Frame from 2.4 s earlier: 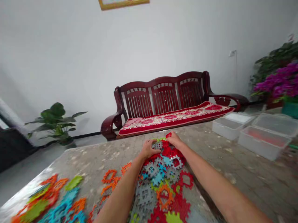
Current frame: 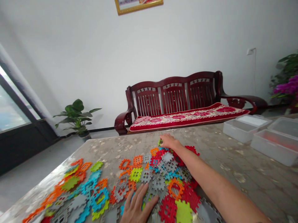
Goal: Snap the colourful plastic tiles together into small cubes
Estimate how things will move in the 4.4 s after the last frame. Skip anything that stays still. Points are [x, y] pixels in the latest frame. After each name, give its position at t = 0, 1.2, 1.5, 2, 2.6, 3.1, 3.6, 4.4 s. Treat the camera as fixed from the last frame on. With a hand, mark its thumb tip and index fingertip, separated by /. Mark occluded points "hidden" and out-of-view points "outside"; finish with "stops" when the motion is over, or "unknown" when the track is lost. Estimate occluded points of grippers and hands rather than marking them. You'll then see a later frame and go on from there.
pile of mixed colourful plastic tiles: [173, 180] [180, 173] [180, 173] [180, 173] [180, 173] [178, 179] [178, 179] [175, 170]
small bunch of orange, grey and blue tiles: [131, 177] [128, 184] [131, 181] [136, 175] [144, 160] [164, 165] hidden hidden
left hand: [152, 220]/[157, 197] outside/[123, 194] [135, 205]/[127, 177] [139, 181]/[132, 165] [144, 162]/[140, 152] [159, 174]/[161, 153] [159, 183]/[160, 162] [174, 202]/[176, 182]
right hand: [163, 145]/[160, 142] [134, 161]/[136, 148] [132, 159]/[135, 157] [132, 157]/[135, 159] [141, 145]/[142, 151] [171, 146]/[169, 144] [190, 159]/[187, 152] [196, 199]/[187, 166]

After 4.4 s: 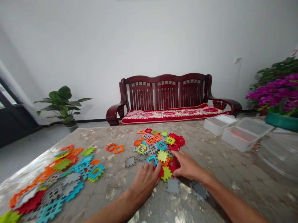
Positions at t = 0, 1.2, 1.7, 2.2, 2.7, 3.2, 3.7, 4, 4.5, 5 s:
pile of mixed colourful plastic tiles: [159, 151] [158, 143] [158, 145] [158, 145] [158, 145] [158, 145] [158, 144] [156, 143] [160, 141] [160, 141]
solid red square tile: hidden [168, 174] [168, 174] [167, 172] [180, 162] [199, 194] [166, 142] stops
solid grey square tile: [173, 186] [173, 186] [173, 186] [160, 179] [158, 170] [150, 147] hidden hidden hidden hidden
solid grey square tile: [200, 190] [200, 190] [200, 190] [200, 190] [200, 190] [197, 181] hidden hidden hidden hidden
grey window tile: hidden [150, 171] [151, 171] [154, 171] [158, 168] [151, 147] hidden hidden hidden hidden
left hand: [157, 179]/[160, 164] [146, 148]/[151, 135] [152, 180]/[155, 163] [156, 177]/[156, 166] [158, 173]/[158, 171] [152, 151]/[153, 144] [148, 152]/[144, 138] [148, 169]/[141, 147] [156, 162]/[150, 144] [157, 163]/[152, 144]
right hand: [175, 175]/[171, 152] [171, 139]/[167, 132] [170, 152]/[164, 147] [170, 177]/[165, 171] [180, 168]/[179, 164] [208, 204]/[195, 187] [171, 142]/[170, 136] [178, 138]/[178, 135] [180, 128]/[177, 126] [175, 129]/[172, 128]

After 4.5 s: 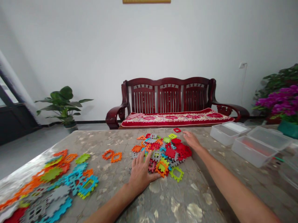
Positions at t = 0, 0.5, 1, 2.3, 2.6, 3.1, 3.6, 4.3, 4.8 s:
pile of mixed colourful plastic tiles: [164, 154] [163, 151] [164, 152] [158, 156] [158, 156] [158, 156] [158, 156] [158, 156] [146, 157]
pile of orange, blue, grey and green tiles: [51, 189] [51, 189] [51, 189] [63, 191] [92, 182] [119, 174] [116, 172] stops
red open-frame tile: [177, 130] [177, 131] [179, 137] hidden hidden hidden hidden hidden hidden
small bunch of orange and green tiles: hidden hidden hidden [54, 162] [54, 162] [54, 162] [65, 156] [79, 163] [86, 164]
left hand: [158, 175]/[151, 152] [159, 176]/[154, 153] [157, 167]/[153, 149] [37, 182]/[47, 177] [72, 172]/[74, 168] [99, 154]/[94, 149] [69, 153]/[65, 151] [83, 146]/[86, 146] [92, 148]/[96, 146]
right hand: [185, 135]/[181, 132] [179, 135]/[175, 134] [181, 138]/[177, 136] [190, 147]/[187, 146] [188, 148]/[186, 147] stops

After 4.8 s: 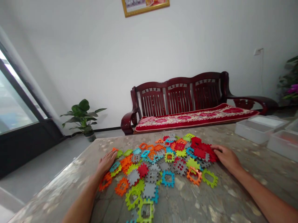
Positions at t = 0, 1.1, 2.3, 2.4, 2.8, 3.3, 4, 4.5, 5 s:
pile of mixed colourful plastic tiles: [170, 161] [173, 161] [185, 165] stops
pile of orange, blue, grey and green tiles: [140, 176] [141, 182] hidden hidden hidden hidden hidden hidden hidden
handful of red, green and grey tiles: [140, 171] [141, 170] [174, 146] [179, 149] hidden hidden hidden hidden hidden
handful of blue and grey tiles: hidden hidden hidden hidden [153, 187] [154, 184] [154, 176] [174, 148] hidden
orange open-frame tile: [122, 186] [119, 199] stops
left hand: [115, 154]/[117, 152] [137, 187]/[136, 161] [182, 144]/[178, 141] unknown
right hand: [215, 150]/[210, 148] [158, 185]/[147, 163] [180, 151]/[172, 140] [189, 149]/[180, 138] [191, 169]/[179, 153] [166, 216]/[157, 176] [162, 188]/[157, 176] [175, 151]/[172, 145] [169, 168]/[169, 154]

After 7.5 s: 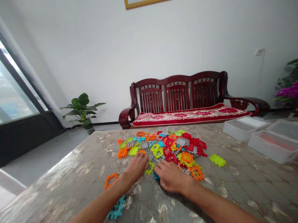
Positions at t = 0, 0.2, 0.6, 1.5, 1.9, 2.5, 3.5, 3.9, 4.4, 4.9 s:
pile of mixed colourful plastic tiles: [164, 149] [164, 149] [163, 156] [168, 153] [167, 152] [164, 156] [173, 144] [174, 149] [174, 151] [172, 159]
blue window tile: [117, 208] [117, 208] [117, 208] [153, 190] [156, 196] stops
left hand: [145, 163]/[147, 162] [144, 160]/[146, 160] [146, 148]/[149, 142] [153, 157]/[149, 148] [125, 140]/[126, 137] [133, 137]/[136, 137] [163, 134]/[159, 139] [169, 127]/[169, 129] [167, 132]/[165, 134] [164, 134]/[166, 132]
right hand: [161, 177]/[157, 174] [165, 163]/[157, 158] [182, 139]/[178, 132] [197, 141]/[196, 141] [195, 142]/[194, 140] [195, 141]/[193, 140] [195, 141]/[193, 141] [196, 141]/[193, 140] [193, 142]/[193, 139] [193, 140]/[194, 139]

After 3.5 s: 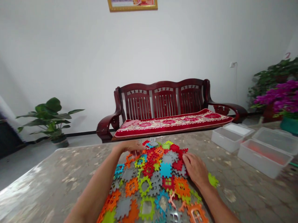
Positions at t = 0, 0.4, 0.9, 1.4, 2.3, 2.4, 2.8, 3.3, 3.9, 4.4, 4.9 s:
pile of mixed colourful plastic tiles: [151, 180] [154, 178] [153, 180] [152, 189] [157, 196] [158, 196] [152, 200] [151, 202] [154, 202] [156, 204] [159, 206]
left hand: [147, 150]/[142, 156] [155, 139]/[155, 141] [153, 145]/[150, 148] [148, 150]/[150, 147] [151, 151]/[156, 149] [151, 149]/[157, 146] [126, 156]/[129, 150] [106, 177]/[107, 169] [122, 185]/[120, 173] [130, 182]/[129, 177] [152, 170]/[150, 168]
right hand: [184, 156]/[182, 155] [185, 156]/[182, 153] [182, 157]/[182, 153] [182, 154]/[183, 152] [163, 155]/[161, 151] [159, 152]/[158, 150] [170, 149]/[167, 146] [187, 169]/[186, 163] [178, 169]/[179, 163] [173, 167]/[174, 161] [167, 164]/[163, 162]

